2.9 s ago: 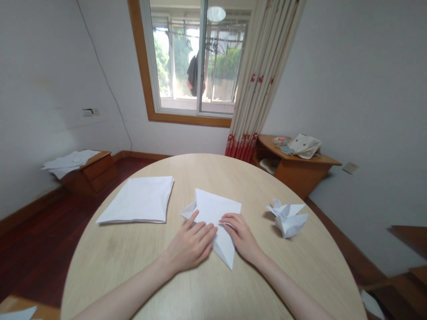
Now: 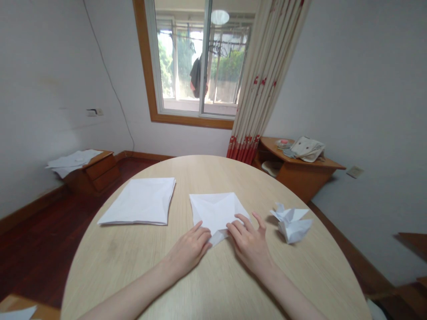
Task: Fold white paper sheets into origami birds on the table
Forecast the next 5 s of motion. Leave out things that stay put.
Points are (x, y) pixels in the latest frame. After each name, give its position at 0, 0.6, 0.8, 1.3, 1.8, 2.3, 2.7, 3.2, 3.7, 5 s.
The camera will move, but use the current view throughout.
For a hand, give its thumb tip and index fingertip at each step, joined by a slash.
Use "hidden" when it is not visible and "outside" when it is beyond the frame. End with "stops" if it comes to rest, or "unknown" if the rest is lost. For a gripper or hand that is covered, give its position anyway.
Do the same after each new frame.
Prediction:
left hand: (211, 241)/(213, 241) (210, 243)/(214, 246) (211, 246)/(217, 238) (212, 245)/(216, 236) (211, 245)/(217, 237) (208, 241)/(217, 237) (206, 240)/(217, 238) (205, 239)/(214, 242) (207, 241)/(215, 241) (201, 242)/(213, 235)
right hand: (232, 229)/(225, 229) (223, 226)/(226, 209) (224, 227)/(233, 208) (224, 227)/(230, 207) (230, 231)/(232, 208) (224, 235)/(228, 212) (217, 244)/(220, 218) (208, 256)/(209, 224) (204, 257)/(211, 225) (237, 238)/(236, 242)

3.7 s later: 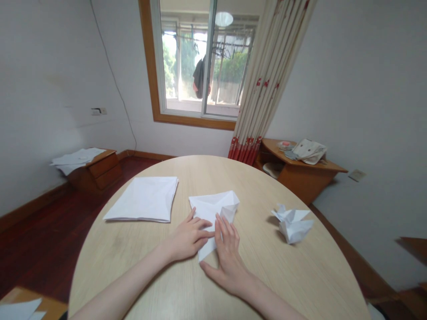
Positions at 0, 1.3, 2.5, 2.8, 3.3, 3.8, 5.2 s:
left hand: (209, 238)/(217, 239) (204, 239)/(215, 232) (205, 224)/(194, 201) (204, 230)/(200, 203) (202, 233)/(204, 203) (199, 231)/(199, 200) (200, 232)/(207, 204)
right hand: (206, 254)/(214, 223) (238, 236)/(238, 240) (223, 243)/(223, 244) (222, 246)/(221, 243) (221, 243)/(220, 244) (221, 245)/(206, 242) (234, 242)/(220, 248)

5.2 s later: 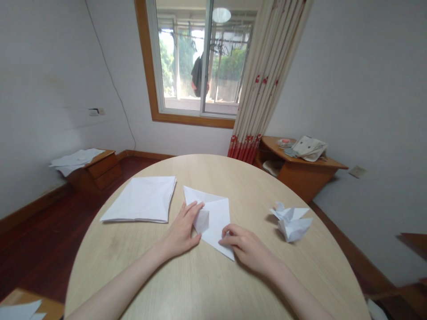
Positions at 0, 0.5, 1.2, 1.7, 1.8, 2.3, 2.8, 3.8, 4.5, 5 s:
left hand: (198, 232)/(204, 204) (188, 220)/(196, 203) (187, 207)/(177, 214) (188, 212)/(184, 216) (188, 212)/(184, 216) (187, 216)/(185, 216) (188, 213)/(186, 212) (188, 214)/(190, 204) (189, 215)/(190, 203) (188, 214)/(189, 211)
right hand: (232, 241)/(218, 248) (234, 222)/(226, 219) (229, 216)/(228, 222) (229, 219)/(230, 222) (230, 219)/(231, 222) (234, 215)/(233, 217) (236, 214)/(235, 212) (240, 216)/(241, 214) (241, 220)/(239, 208) (249, 214)/(241, 207)

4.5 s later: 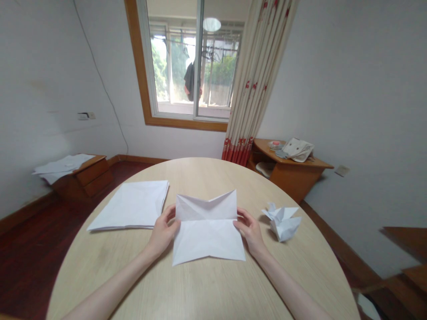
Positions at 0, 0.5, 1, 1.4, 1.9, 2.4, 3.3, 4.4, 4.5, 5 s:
white paper sheet: (207, 225) (206, 230) (206, 238) (206, 239) (207, 241) (205, 241) (204, 241) (209, 241) (208, 241) (209, 238)
left hand: (181, 220)/(182, 207) (181, 219)/(181, 216) (172, 217)/(186, 232) (191, 225)/(194, 240) (197, 241)/(202, 245) (200, 244)/(206, 229) (200, 244)/(200, 225) (199, 243)/(182, 221) (199, 243)/(183, 221) (199, 243)/(195, 219)
right hand: (234, 222)/(232, 210) (241, 215)/(234, 209) (246, 216)/(226, 223) (222, 233)/(216, 239) (216, 241)/(211, 244) (212, 242)/(203, 228) (209, 244)/(209, 225) (217, 241)/(231, 221) (217, 240)/(230, 221) (219, 236)/(230, 218)

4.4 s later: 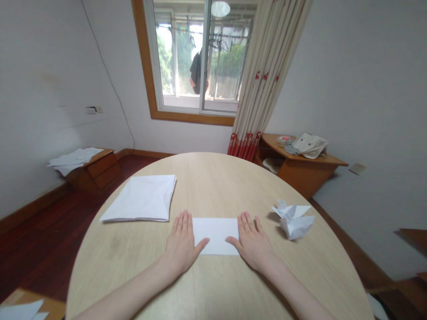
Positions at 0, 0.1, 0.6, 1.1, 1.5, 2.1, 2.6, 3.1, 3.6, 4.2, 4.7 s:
left hand: (207, 237)/(189, 215) (206, 237)/(190, 215) (207, 237)/(203, 213) (206, 248)/(210, 220) (209, 240)/(213, 225) (189, 230)/(204, 220) (193, 222)/(201, 217) (193, 214)/(191, 195) (190, 214)/(202, 203) (197, 228)/(208, 218) (208, 239)/(211, 226)
right hand: (225, 235)/(238, 217) (225, 235)/(238, 217) (226, 232)/(238, 214) (227, 230)/(220, 218) (222, 250)/(220, 218) (224, 243)/(221, 218) (234, 231)/(225, 222) (244, 226)/(231, 213) (235, 226)/(226, 207) (217, 240)/(217, 223) (223, 235)/(220, 219)

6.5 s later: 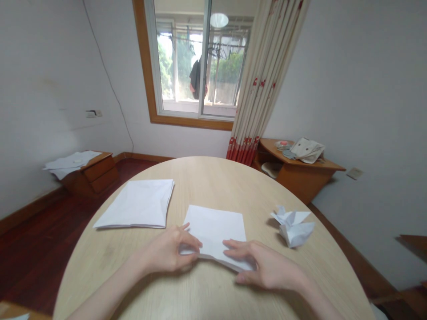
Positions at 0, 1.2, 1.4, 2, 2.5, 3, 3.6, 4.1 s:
left hand: (196, 256)/(203, 258) (200, 229)/(200, 207) (206, 236)/(204, 211) (210, 247)/(207, 224) (207, 248)/(207, 226) (195, 247)/(198, 220) (198, 251)/(198, 213) (199, 246)/(200, 207)
right hand: (236, 278)/(223, 250) (230, 234)/(223, 216) (223, 237)/(222, 216) (211, 246)/(212, 226) (212, 248)/(211, 225) (225, 249)/(224, 223) (227, 251)/(228, 214) (229, 236)/(230, 208)

